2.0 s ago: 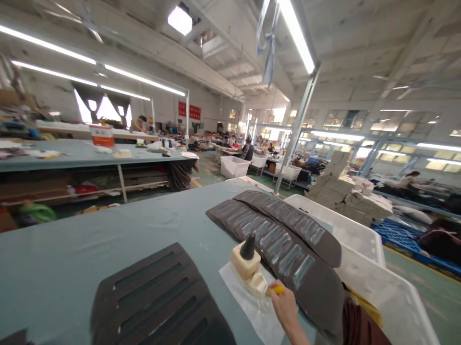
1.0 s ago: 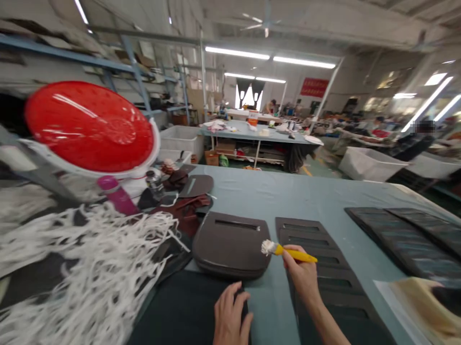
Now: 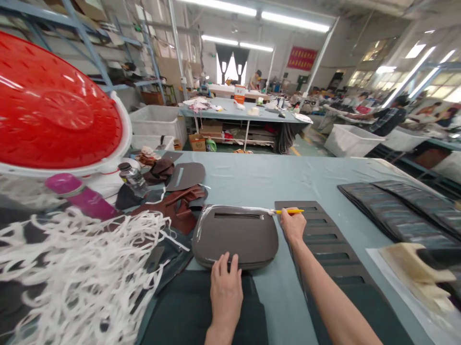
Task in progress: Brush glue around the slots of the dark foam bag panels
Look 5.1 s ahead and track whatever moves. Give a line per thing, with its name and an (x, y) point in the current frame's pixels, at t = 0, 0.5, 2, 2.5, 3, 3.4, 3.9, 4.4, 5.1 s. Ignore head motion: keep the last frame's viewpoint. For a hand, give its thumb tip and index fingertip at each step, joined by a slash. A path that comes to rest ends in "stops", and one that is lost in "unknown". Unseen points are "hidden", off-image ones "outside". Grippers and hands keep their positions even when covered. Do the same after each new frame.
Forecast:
yellow-handled glue brush: (287, 212) (243, 261) (281, 218) (291, 229) (323, 249) (406, 312) (447, 330) (458, 335) (420, 314)
dark slotted foam panel: (235, 236) (235, 236) (235, 236) (234, 232) (289, 290) (351, 343) outside outside outside
left hand: (235, 269)/(237, 255) (209, 244)/(210, 236) (219, 240)/(216, 233) (274, 223)/(267, 224) (299, 293)/(280, 261) (336, 329)/(338, 317) outside outside outside/(326, 344)
right hand: (285, 210)/(282, 214) (239, 258)/(237, 261) (279, 216)/(278, 216) (286, 228)/(281, 224) (319, 247)/(313, 246) (404, 313)/(394, 310) (437, 328)/(428, 326) (438, 331)/(443, 335) (406, 316)/(408, 313)

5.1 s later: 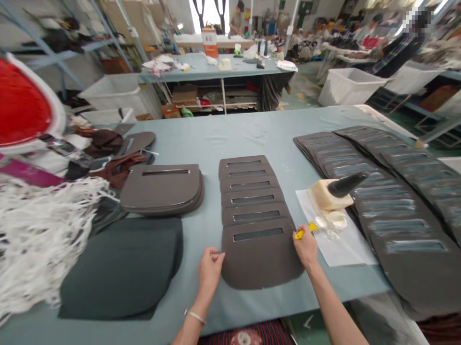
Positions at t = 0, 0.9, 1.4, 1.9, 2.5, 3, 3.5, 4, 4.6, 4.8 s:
yellow-handled glue brush: (305, 230) (305, 232) (306, 231) (304, 231) (284, 234) (179, 249) (215, 248) (317, 260) (309, 249) (266, 218)
dark slotted foam panel: (261, 254) (260, 255) (260, 254) (262, 253) (258, 231) stops
dark green fabric piece: (124, 268) (124, 268) (124, 268) (124, 268) (124, 268) (113, 274) (153, 283) (264, 279) (258, 276) (252, 258)
left hand: (223, 253)/(217, 252) (224, 251)/(220, 248) (225, 251)/(221, 249) (225, 252)/(221, 249) (151, 270)/(151, 270) (148, 273)/(149, 274) (137, 267)/(124, 269) (230, 273)/(223, 256) (219, 267)/(224, 259) (187, 239)/(192, 232)
right hand: (295, 232)/(297, 231) (297, 233)/(299, 232) (297, 233)/(299, 232) (296, 233)/(298, 232) (266, 239)/(271, 238) (160, 265)/(168, 260) (205, 263)/(205, 258) (308, 263)/(306, 260) (295, 248)/(299, 244) (257, 222)/(264, 215)

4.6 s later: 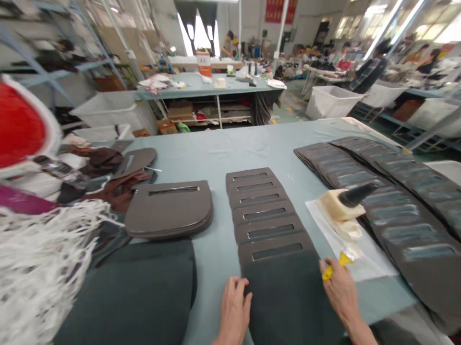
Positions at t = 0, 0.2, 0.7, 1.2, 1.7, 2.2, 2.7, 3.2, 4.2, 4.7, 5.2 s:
yellow-handled glue brush: (337, 265) (293, 236) (106, 209) (177, 178) (197, 217) (165, 228) (151, 193) (207, 190) (236, 218) (360, 302) (350, 288)
dark slotted foam panel: (169, 207) (169, 207) (169, 207) (169, 207) (169, 207) (169, 207) (169, 207) (169, 207) (181, 253) (288, 314) (293, 307)
dark green fabric piece: (288, 302) (278, 281) (278, 281) (278, 281) (278, 281) (278, 281) (278, 281) (278, 281) (278, 281) hidden hidden
left hand: (246, 294)/(250, 285) (210, 265)/(214, 256) (153, 231)/(157, 219) (155, 228)/(158, 218) (152, 224)/(157, 218) (120, 214)/(130, 209) (139, 217)/(143, 208) (148, 210)/(154, 205) (142, 257)/(158, 230) (255, 314)/(250, 314) (258, 311)/(247, 296)
right hand: (322, 266)/(324, 260) (285, 240)/(289, 232) (105, 206)/(108, 207) (173, 175)/(178, 179) (194, 212)/(198, 218) (160, 226)/(163, 228) (152, 192)/(153, 193) (199, 188)/(203, 188) (230, 216)/(233, 217) (342, 295)/(347, 297) (338, 286)/(339, 286)

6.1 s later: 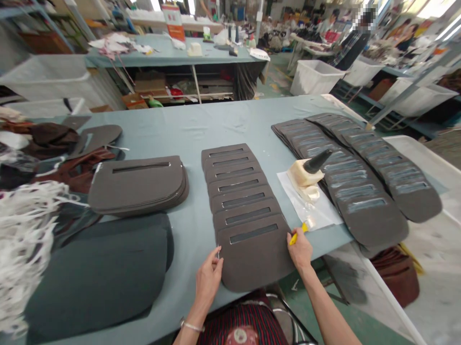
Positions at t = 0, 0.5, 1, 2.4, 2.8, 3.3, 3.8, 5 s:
yellow-handled glue brush: (299, 233) (299, 234) (299, 233) (228, 234) (176, 245) (205, 240) (304, 252) (177, 185)
dark slotted foam panel: (256, 254) (254, 255) (256, 256) (257, 239) stops
dark green fabric piece: (99, 276) (99, 276) (99, 276) (99, 276) (95, 283) (144, 270) (257, 278) hidden
left hand: (222, 259)/(220, 248) (223, 259)/(221, 248) (222, 260)/(220, 249) (143, 272)/(147, 272) (145, 269)/(150, 268) (126, 269)/(110, 270) (228, 273)/(214, 255) (123, 207)/(124, 199)
right hand: (290, 234)/(293, 234) (292, 235)/(293, 235) (290, 235)/(293, 235) (215, 248)/(221, 245) (158, 259)/(168, 253) (197, 260)/(195, 253) (297, 263)/(291, 255) (150, 182)/(164, 178)

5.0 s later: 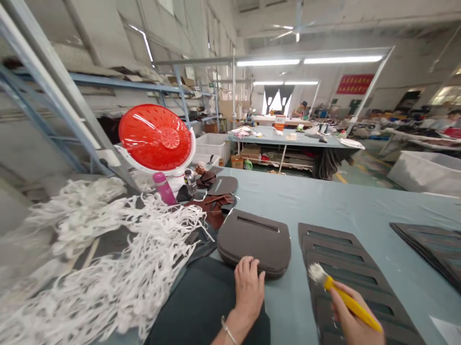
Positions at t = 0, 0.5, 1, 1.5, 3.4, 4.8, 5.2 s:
yellow-handled glue brush: (344, 296) (236, 205) (297, 224) (262, 253) (292, 243) hidden outside
dark slotted foam panel: (255, 241) (255, 241) (255, 241) (255, 241) hidden hidden outside
left hand: (260, 273)/(260, 263) (247, 258)/(249, 249) (246, 254)/(249, 246) (230, 234)/(235, 231) unknown
right hand: (312, 274)/(312, 268) (231, 206)/(231, 207) (294, 222)/(293, 225) (257, 248)/(255, 252) (287, 240)/(284, 236) unknown

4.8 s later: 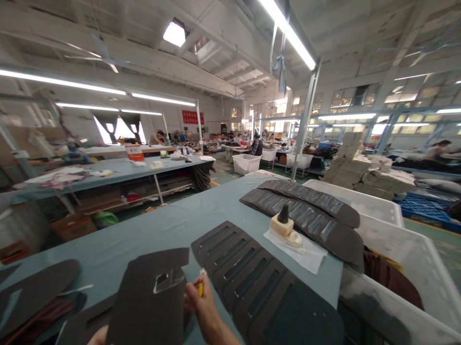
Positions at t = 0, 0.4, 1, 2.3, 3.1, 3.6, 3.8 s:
yellow-handled glue brush: hidden (297, 294) (338, 295) (322, 288) stops

